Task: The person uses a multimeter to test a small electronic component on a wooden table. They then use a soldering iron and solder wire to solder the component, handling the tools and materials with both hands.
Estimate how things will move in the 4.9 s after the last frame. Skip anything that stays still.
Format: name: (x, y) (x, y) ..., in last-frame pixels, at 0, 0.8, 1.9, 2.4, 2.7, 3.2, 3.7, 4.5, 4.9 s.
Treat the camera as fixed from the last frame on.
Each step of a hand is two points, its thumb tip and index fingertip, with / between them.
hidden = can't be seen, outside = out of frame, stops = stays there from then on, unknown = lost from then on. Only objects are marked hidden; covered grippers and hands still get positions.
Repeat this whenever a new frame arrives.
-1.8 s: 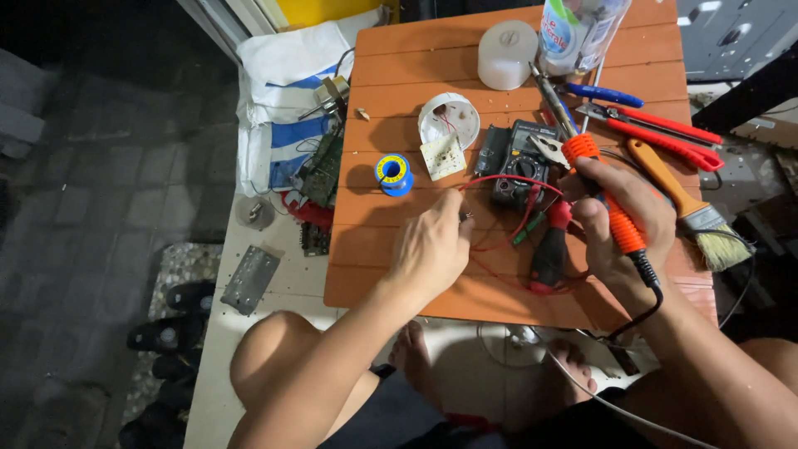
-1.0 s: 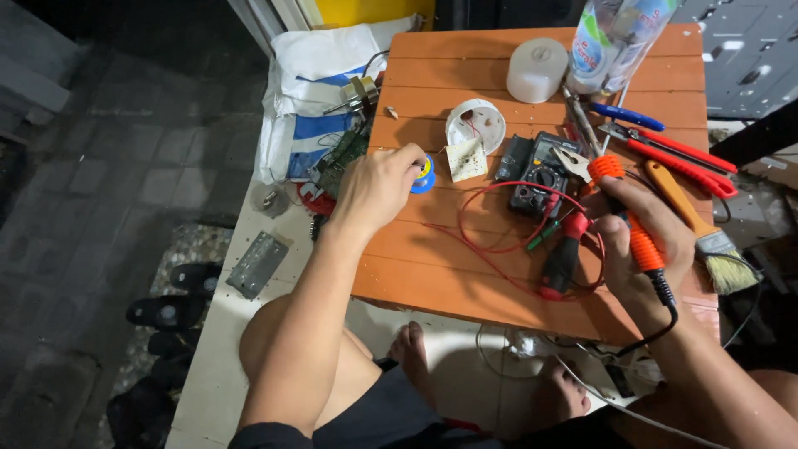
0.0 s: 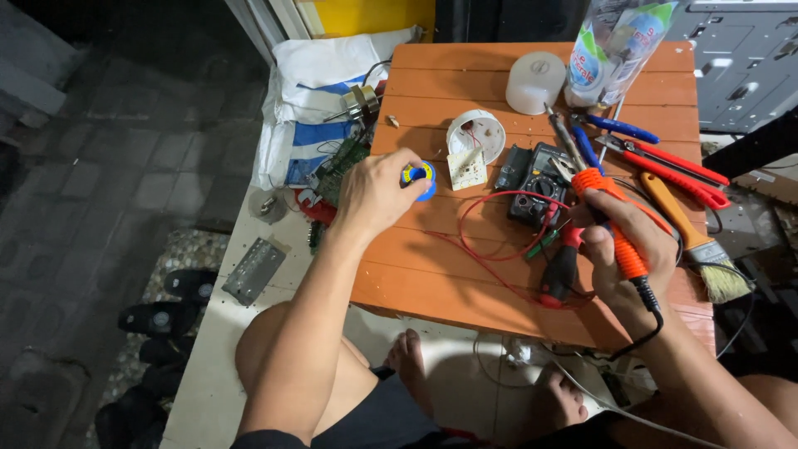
orange soldering iron: (602, 212) (599, 219) (586, 225) (585, 225) (571, 230) (576, 234) (590, 231) (594, 216) (584, 218)
small metal electronic component: (416, 175) (408, 187) (428, 220) (429, 217) (484, 207) (542, 240) (548, 245) (550, 230) (544, 234)
left hand: (426, 183)/(417, 172) (408, 205)/(404, 210) (425, 222)/(411, 230) (422, 221)/(418, 217) (474, 217)/(474, 214) (533, 250)/(532, 241) (532, 245)/(532, 239) (538, 238)/(543, 229) (537, 238)/(539, 231)
right hand: (597, 224)/(589, 195) (586, 240)/(585, 203) (576, 245)/(570, 211) (575, 244)/(571, 212) (536, 247)/(545, 206) (550, 239)/(563, 211) (559, 233)/(573, 208) (565, 217)/(581, 193) (556, 220)/(566, 199)

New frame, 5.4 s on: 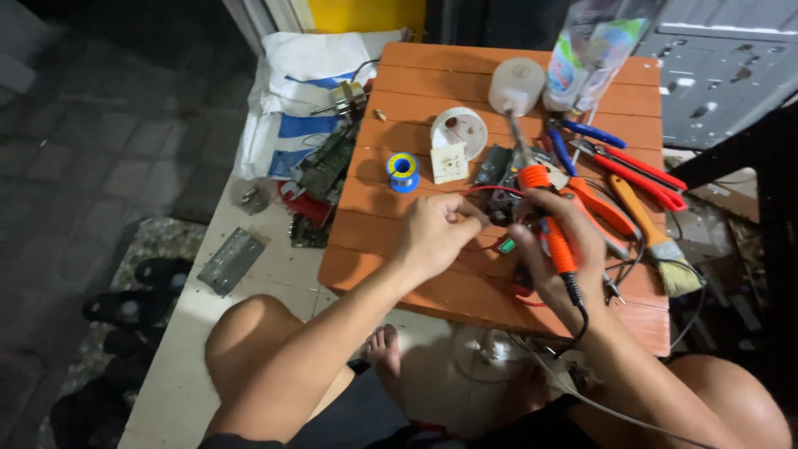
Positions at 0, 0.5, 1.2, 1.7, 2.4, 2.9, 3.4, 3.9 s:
orange soldering iron: (545, 212) (558, 214) (536, 202) (526, 215) (528, 217) (568, 230) (548, 232) (568, 220)
blue solder wire spool: (403, 172) (403, 172) (404, 162) (481, 222) (487, 224) (466, 220) (491, 245) (480, 254)
small metal electronic component: (459, 218) (411, 211) stops
left hand: (478, 223)/(481, 220) (406, 206)/(393, 207) (411, 178)/(404, 149) (478, 240)/(483, 202) (466, 233)/(488, 204) (472, 236)/(471, 193) (491, 257)/(501, 214) (466, 254)/(504, 220)
right hand: (513, 227)/(528, 196) (557, 233)/(546, 197) (524, 213)/(527, 185) (494, 221)/(508, 197) (508, 222)/(513, 200) (539, 234)/(541, 212) (515, 236)/(524, 216) (548, 222)/(560, 206)

